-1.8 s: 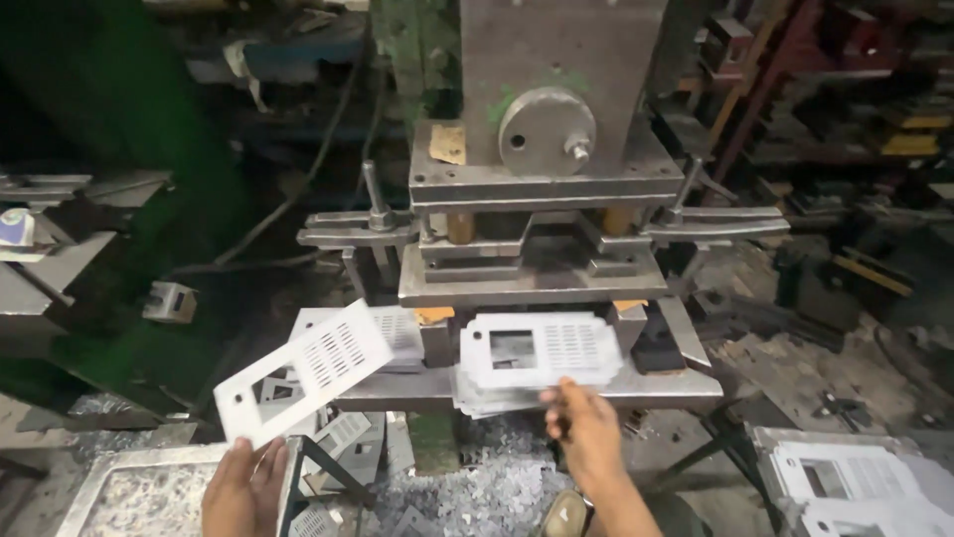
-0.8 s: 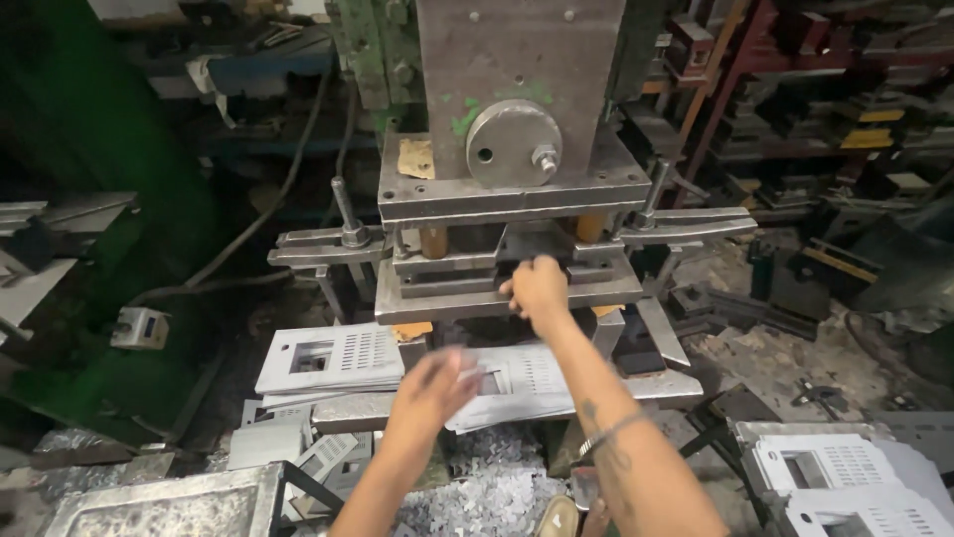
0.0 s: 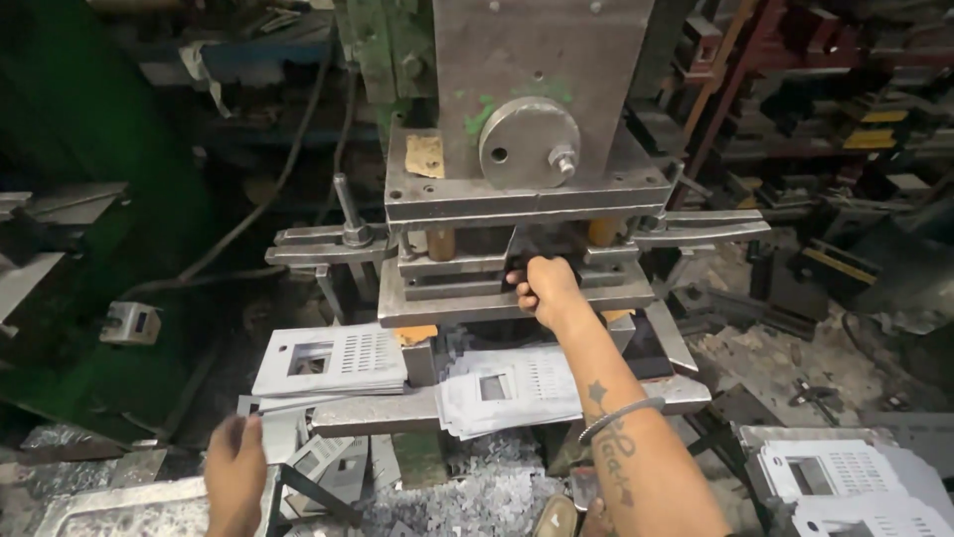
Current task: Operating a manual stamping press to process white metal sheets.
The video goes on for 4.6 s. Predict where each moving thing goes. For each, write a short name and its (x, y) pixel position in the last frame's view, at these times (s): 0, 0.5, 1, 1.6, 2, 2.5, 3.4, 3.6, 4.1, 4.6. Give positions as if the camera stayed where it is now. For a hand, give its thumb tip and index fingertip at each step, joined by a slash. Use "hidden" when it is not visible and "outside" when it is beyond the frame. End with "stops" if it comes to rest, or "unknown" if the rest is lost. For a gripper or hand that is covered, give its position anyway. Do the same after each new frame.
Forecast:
white slotted metal sheet: (532, 260) (530, 259) (528, 260) (525, 374) (515, 383) stops
white slotted metal sheet: (331, 358) (331, 361) (320, 388) (318, 364) (319, 369) (322, 364) (522, 294) (529, 265) (540, 262) (536, 258)
left hand: (256, 423)/(243, 419) (298, 396)/(254, 396) (263, 447)/(272, 447) (270, 418)/(286, 415) (205, 472)/(221, 466) (267, 420)/(286, 421) (442, 324)/(458, 320) (447, 350)/(467, 344) (254, 492)/(279, 477) (280, 433)/(294, 428)
right hand: (531, 269)/(520, 264) (531, 266)/(519, 262) (533, 259)/(525, 251) (560, 406)/(549, 416) (549, 453)/(538, 468) (536, 469)/(529, 484) (538, 320)/(522, 323) (530, 269)/(521, 266) stops

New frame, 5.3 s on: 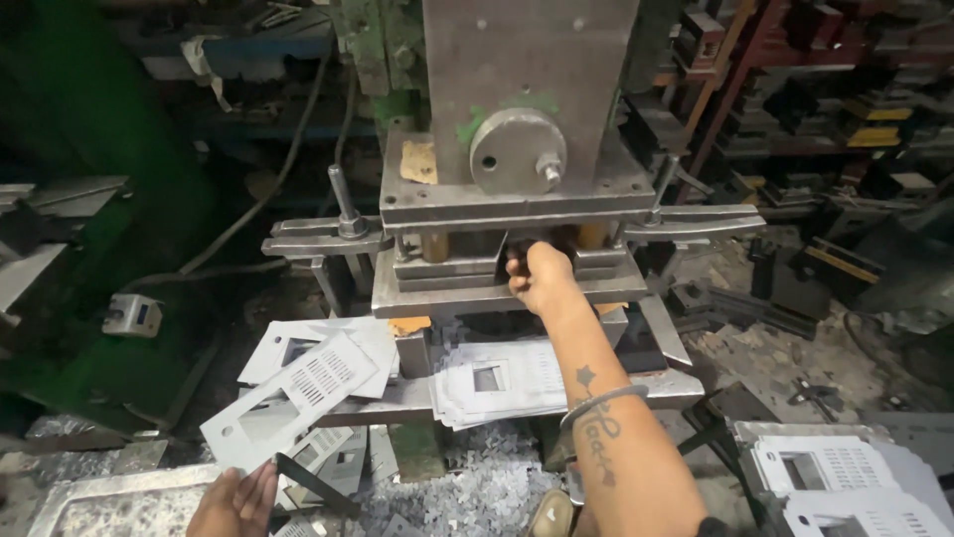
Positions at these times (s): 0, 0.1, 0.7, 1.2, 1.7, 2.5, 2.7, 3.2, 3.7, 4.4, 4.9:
white slotted metal sheet: (528, 254) (528, 251) (510, 373) (510, 373) (510, 373) (510, 373) (510, 373) hidden hidden hidden hidden
white slotted metal sheet: (289, 403) (292, 402) (394, 362) (519, 262) (522, 254) (527, 250) (526, 251) (522, 341) (508, 375) stops
white slotted metal sheet: (316, 343) (316, 343) (316, 343) (316, 343) (316, 343) (318, 354) (317, 381) (302, 389) (516, 276) (525, 256) (526, 254)
left hand: (232, 476)/(244, 468) (229, 476)/(243, 470) (301, 420)/(319, 411) (435, 316)/(456, 313) (266, 447)/(280, 443) (245, 385)/(234, 383) (241, 426)/(249, 426) (207, 441)/(226, 435) (436, 306)/(449, 306) (251, 370)/(243, 365) (289, 378)/(245, 388)
right hand: (530, 255)/(520, 250) (526, 254)/(518, 252) (549, 412)/(538, 428) (520, 262)/(505, 270) (523, 259)/(514, 253) (526, 256)/(514, 253) (525, 254)/(512, 248) (554, 373)/(544, 385) (529, 322)/(517, 312) (529, 262)/(520, 258) (525, 259)/(513, 259)

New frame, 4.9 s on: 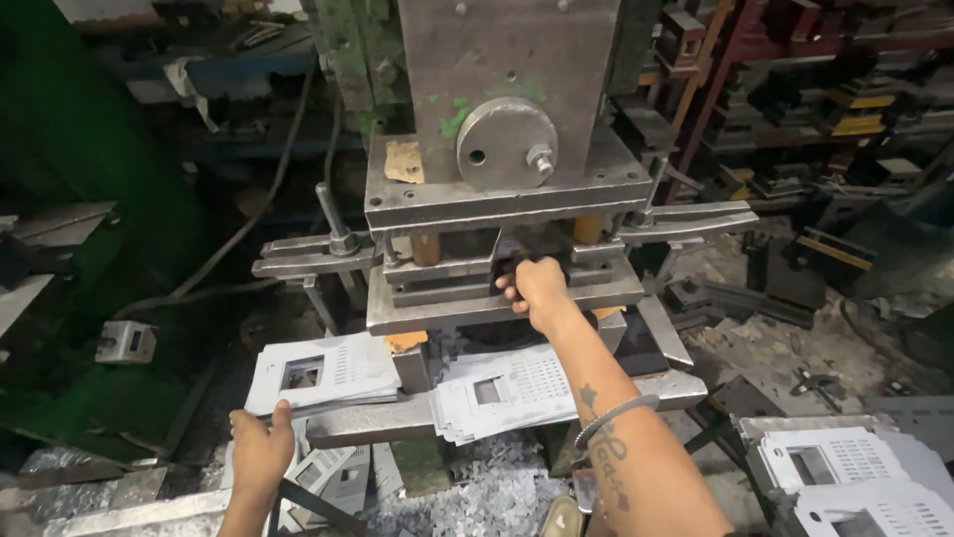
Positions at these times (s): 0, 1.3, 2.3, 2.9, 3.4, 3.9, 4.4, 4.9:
white slotted metal sheet: (522, 265) (507, 393) (507, 393) (507, 393) (507, 393) (507, 393) hidden hidden
white slotted metal sheet: (324, 371) (417, 358) (522, 269) (521, 267) (521, 267) (510, 320) (508, 388) (508, 388)
white slotted metal sheet: hidden (320, 375) (320, 375) (324, 372) (315, 376) (285, 416) (312, 389) (311, 397)
left hand: (286, 403)/(241, 415) (322, 406)/(345, 401) (235, 394)/(232, 394) (285, 405)/(261, 416) (234, 413)/(242, 417) (208, 477)/(226, 474) (249, 453)/(265, 456) (248, 456)/(263, 462)
right hand: (521, 268)/(509, 270) (533, 409)/(520, 425) (518, 275)/(508, 270) (516, 268)/(506, 269) (517, 269)/(504, 266) (542, 344)/(535, 353) (533, 445)/(526, 466) (498, 472)/(492, 491)

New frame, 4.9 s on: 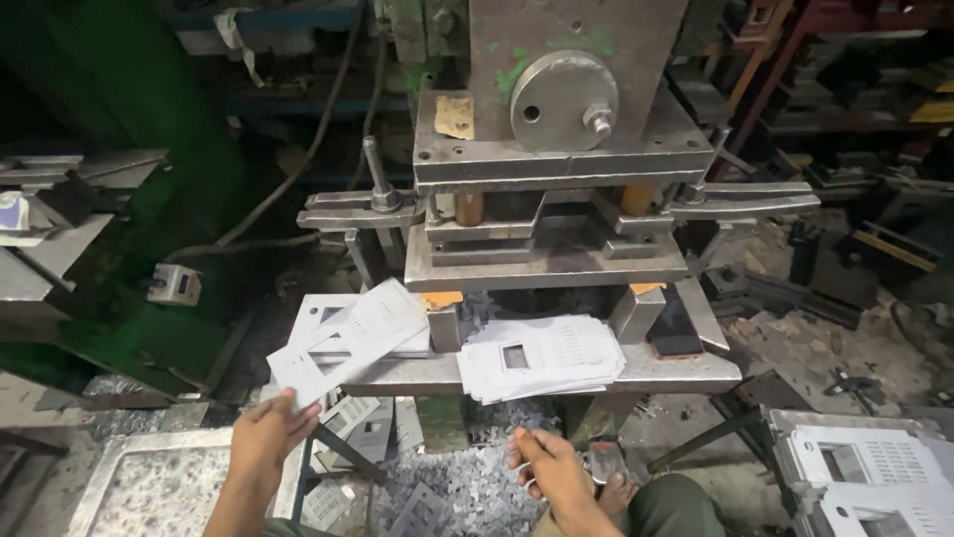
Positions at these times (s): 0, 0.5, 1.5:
white slotted metal sheet: (349, 342) (396, 311) (563, 235)
white slotted metal sheet: hidden (298, 349) (347, 343)
left hand: (286, 392)/(298, 400) (315, 360)/(332, 353) (280, 416)/(309, 417)
right hand: (521, 434)/(514, 452) (536, 412)/(522, 421) (555, 237)/(549, 236)

